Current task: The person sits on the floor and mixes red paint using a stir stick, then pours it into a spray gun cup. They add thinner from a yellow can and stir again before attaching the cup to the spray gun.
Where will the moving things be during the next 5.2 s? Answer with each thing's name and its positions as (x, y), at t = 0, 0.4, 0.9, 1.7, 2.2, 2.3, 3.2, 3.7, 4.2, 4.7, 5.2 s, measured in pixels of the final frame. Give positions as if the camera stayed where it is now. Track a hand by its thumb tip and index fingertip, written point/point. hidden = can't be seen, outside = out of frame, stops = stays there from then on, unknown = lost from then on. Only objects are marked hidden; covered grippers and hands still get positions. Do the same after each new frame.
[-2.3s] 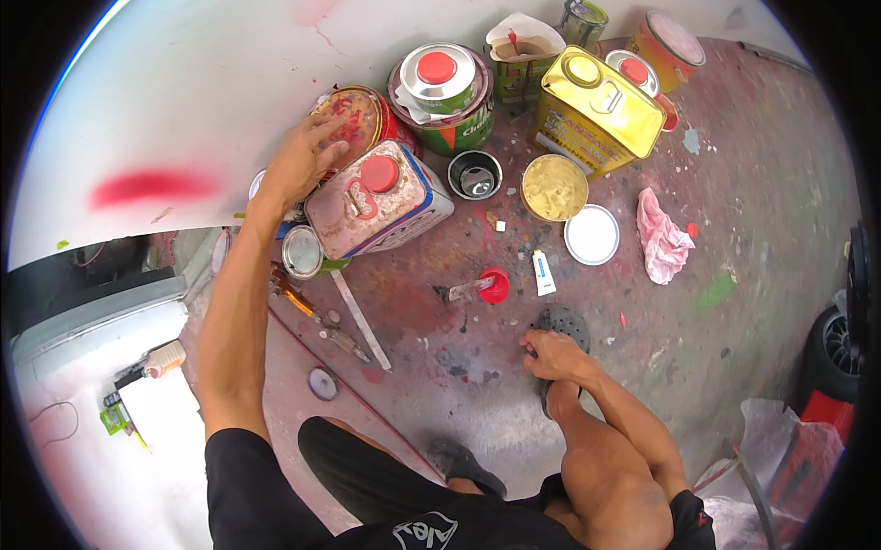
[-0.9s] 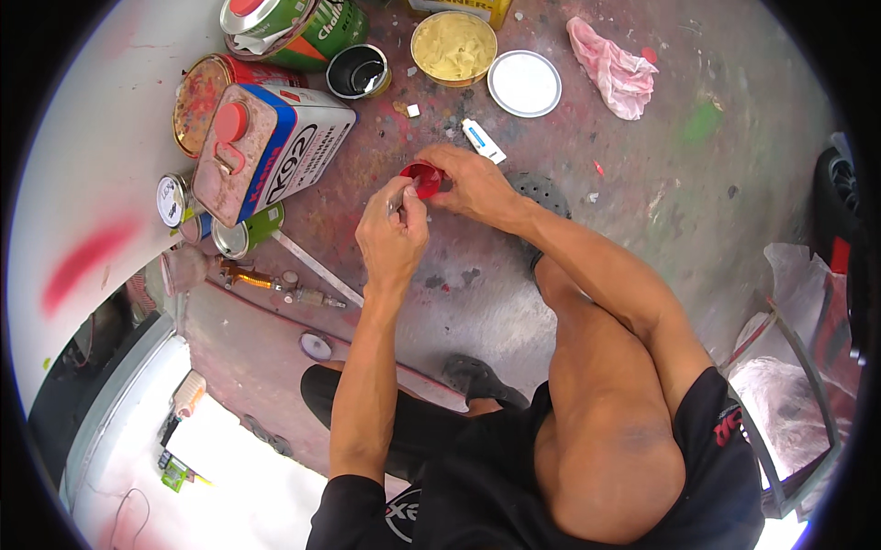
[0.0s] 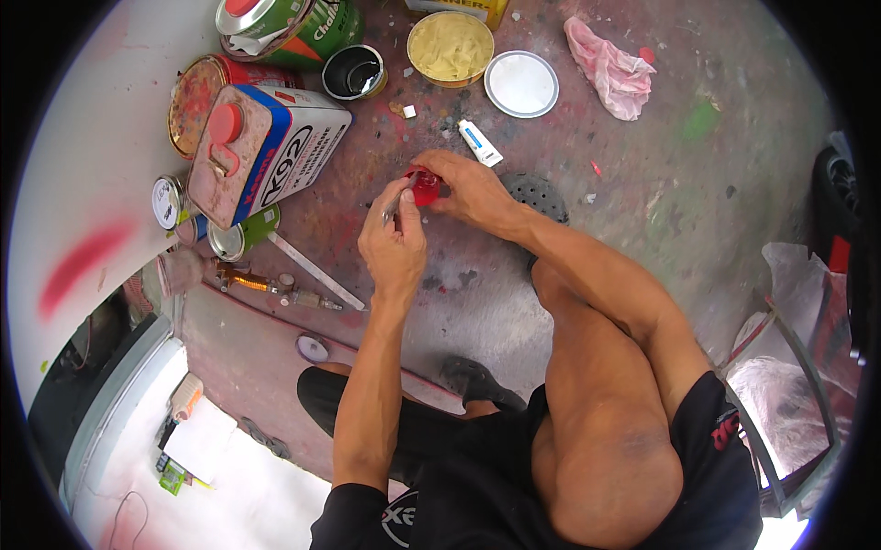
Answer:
short metal stir stick: (399, 201) (399, 203) (392, 198) (404, 202) (404, 213) (405, 215) (406, 200) (405, 202) (398, 224) (393, 246) (398, 258)
white round can lid: (522, 84) (522, 84) (522, 84) (500, 54) (442, 42) (440, 42) (449, 43) stops
left hand: (410, 197)/(405, 185) (401, 195)/(398, 187) (400, 189)/(395, 181) (406, 194)/(400, 185) (405, 206)/(402, 198) (406, 209)/(401, 201) (407, 196)/(402, 185) (403, 195)/(400, 187) (393, 227)/(388, 214) (384, 267)/(372, 250) (392, 273)/(380, 258)
right hand: (432, 203)/(418, 164) (429, 202)/(415, 163) (433, 196)/(421, 155) (474, 89)/(524, 31) (416, 72)/(460, 20) (413, 68)/(457, 20) (428, 196)/(414, 166) (419, 194)/(411, 163) (421, 190)/(413, 151) (418, 190)/(415, 152) (421, 190)/(420, 147)

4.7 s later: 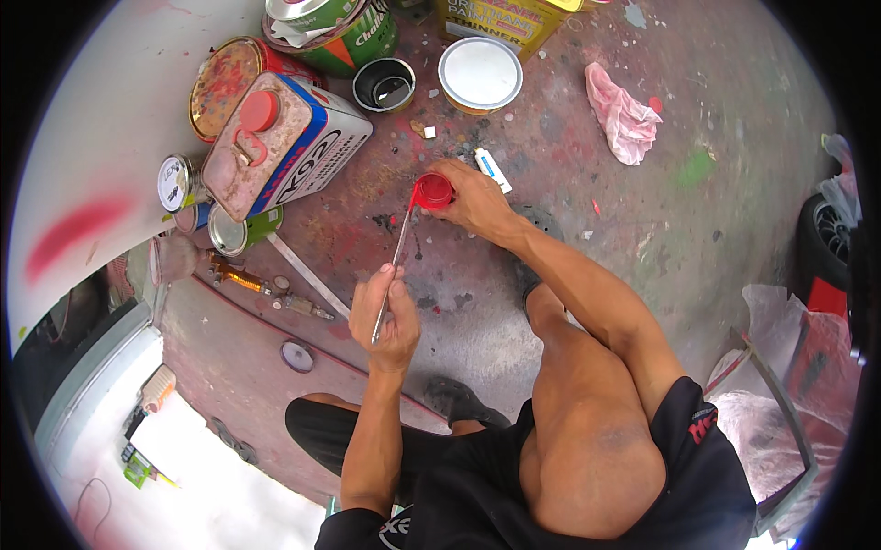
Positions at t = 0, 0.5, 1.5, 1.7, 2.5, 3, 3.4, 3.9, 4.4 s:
small red mixing cup: (434, 191) (435, 192) (494, 172) (544, 152) (609, 102) (600, 106) (562, 127) (490, 162) (605, 86)
short metal stir stick: (396, 261) (400, 274) (504, 201) (546, 187) (605, 137) (600, 139) (587, 156) (507, 196) (598, 121)
yellow thinner can: (507, 21) (507, 21) (507, 21) (507, 21) outside outside outside stops
left hand: (394, 280)/(386, 263) (402, 288)/(393, 272) (440, 47)/outside outside outside outside (505, 95)/(509, 42) (452, 215)/(439, 175) outside
right hand: (428, 209)/(430, 172) (431, 210)/(435, 168) (483, 195)/(488, 153) (521, 177)/(536, 137) (578, 122)/(595, 94) (571, 123)/(586, 97) (546, 144)/(554, 115) (494, 181)/(490, 140) (578, 106)/(595, 78)

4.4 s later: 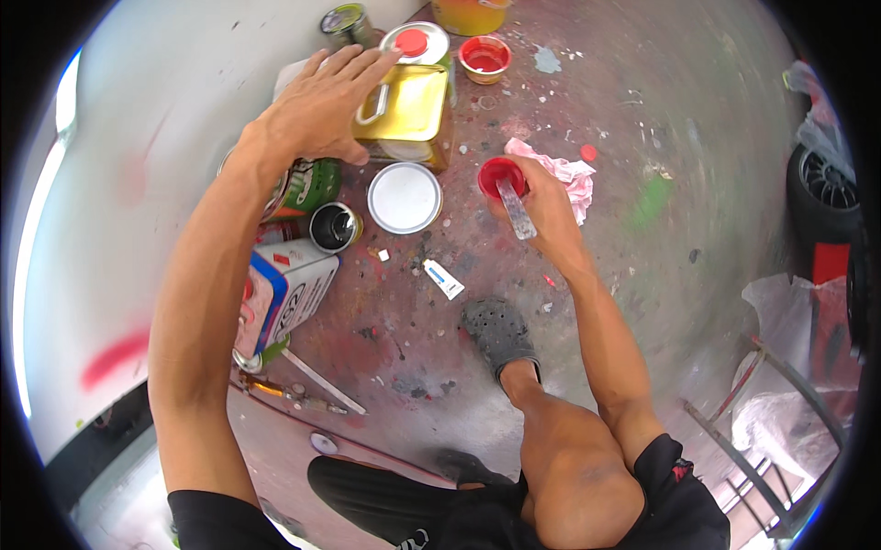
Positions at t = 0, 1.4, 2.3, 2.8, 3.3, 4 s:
small red mixing cup: (501, 179) (517, 130) (514, 143) (513, 146) (511, 148) (495, 139)
short metal stir stick: (515, 208) (502, 163) (487, 174) (487, 177) (483, 176) (459, 162)
yellow thinner can: (403, 113) (443, 120) (444, 135) (443, 139) (440, 141) (388, 103)
left hand: (355, 140)/(395, 48) (391, 102)/(494, 80) (410, 116)/(496, 98) (404, 122)/(497, 102) (408, 121)/(494, 102) (316, 112)/(417, 44)
right hand: (492, 200)/(502, 164) (535, 149)/(541, 122) (535, 157)/(535, 138) (535, 156)/(532, 138) (534, 159)/(532, 143) (496, 162)/(500, 128)

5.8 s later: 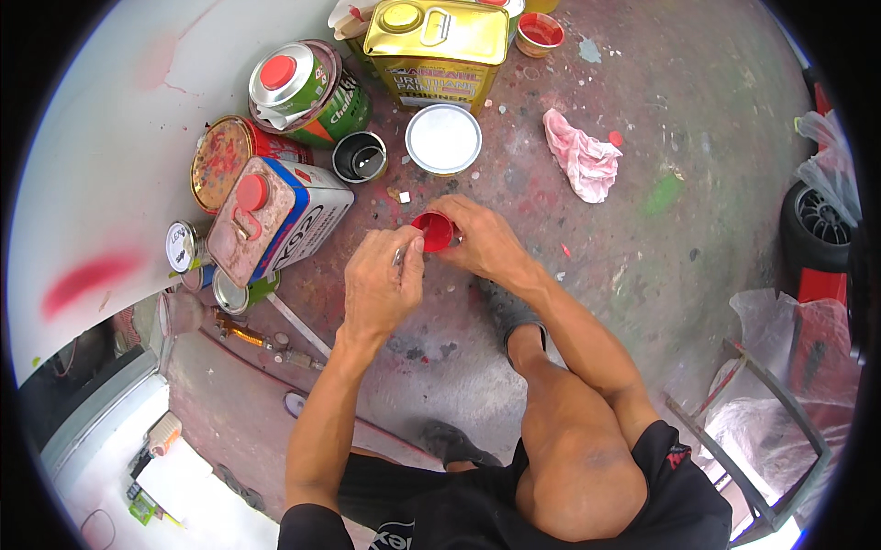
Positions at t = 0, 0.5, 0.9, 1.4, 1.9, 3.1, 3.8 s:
small red mixing cup: (435, 232) (434, 224) (434, 224) (438, 225) (494, 223) (446, 245) (383, 246)
short metal stir stick: (406, 250) (386, 301) (383, 318) (393, 314) (384, 163) (343, 228) (343, 228)
orange spray gun with cup: (240, 331) (240, 331) (240, 331) (240, 331) (240, 331) (221, 370) (241, 481)
left hand: (421, 239)/(419, 229) (387, 306)/(386, 290) (382, 334)/(379, 314) (392, 334)/(393, 324) (443, 195)/(438, 157) (227, 362)/(228, 358) (233, 477)/(233, 476)
right hand: (436, 247)/(430, 212) (435, 245)/(431, 204) (434, 245)/(432, 205) (436, 246)/(436, 208) (490, 240)/(494, 208) (445, 267)/(433, 227) (388, 274)/(360, 222)

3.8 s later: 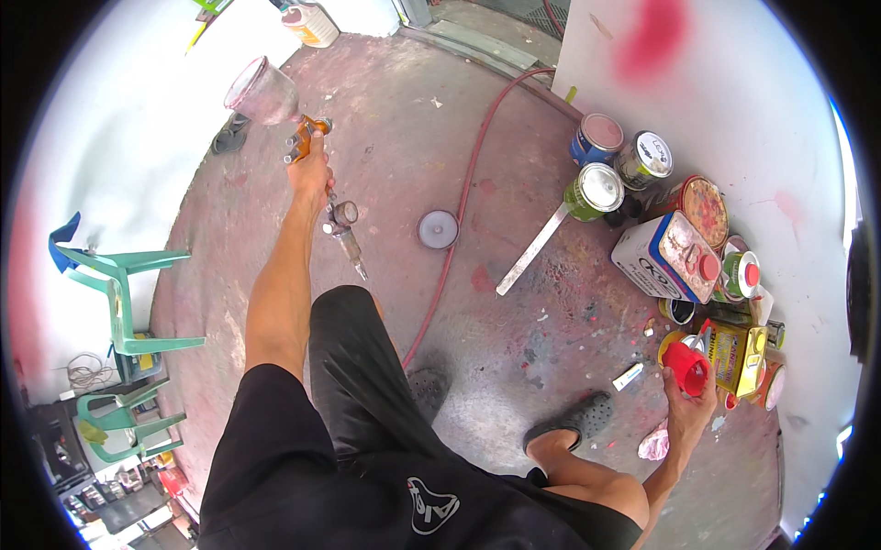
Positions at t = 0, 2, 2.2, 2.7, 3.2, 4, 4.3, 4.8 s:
small red mixing cup: (686, 368) (680, 406) (682, 398) (672, 391) (638, 293) (601, 246) stops
orange spray gun with cup: (306, 140) (587, 351) (589, 348) (582, 346) (513, 313) (370, 270) (376, 304) (526, 254)
gray spray cup lid: (438, 230) (438, 230) (438, 230) (438, 230) (438, 230) (438, 230) (459, 194) (630, 148)
left hand: (319, 133)/(312, 128) (560, 366)/(579, 338) (561, 367)/(583, 337) (555, 367)/(577, 333) (513, 319)/(514, 304) (391, 276)/(387, 274) (409, 286)/(406, 280) (535, 270)/(530, 244)
right hand: (669, 371)/(694, 351) (679, 438)/(700, 390) (682, 428)/(701, 387) (685, 415)/(694, 374) (616, 300)/(641, 277) (447, 258)/(443, 215) (444, 209)/(455, 179) (588, 249)/(683, 161)

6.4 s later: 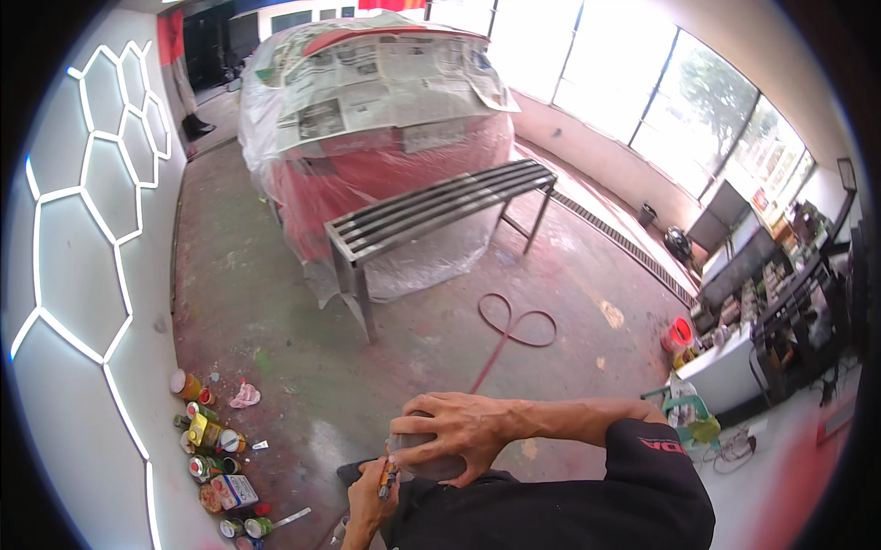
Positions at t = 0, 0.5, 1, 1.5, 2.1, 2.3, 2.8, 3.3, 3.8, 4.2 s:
orange spray gun with cup: (391, 470) (446, 531) outside outside outside outside (546, 547) (525, 547) outside outside
gray spray cup lid: (429, 450) (520, 523) outside outside outside outside outside outside outside outside
left hand: (395, 478)/(386, 461) (458, 530)/(451, 516) outside outside outside outside outside/(531, 549) outside/(510, 548) outside outside
right hand: (448, 478)/(391, 465) outside/(485, 515) outside outside outside outside outside/(615, 531) outside/(562, 544) (444, 532)/(440, 517) (402, 522)/(394, 513)

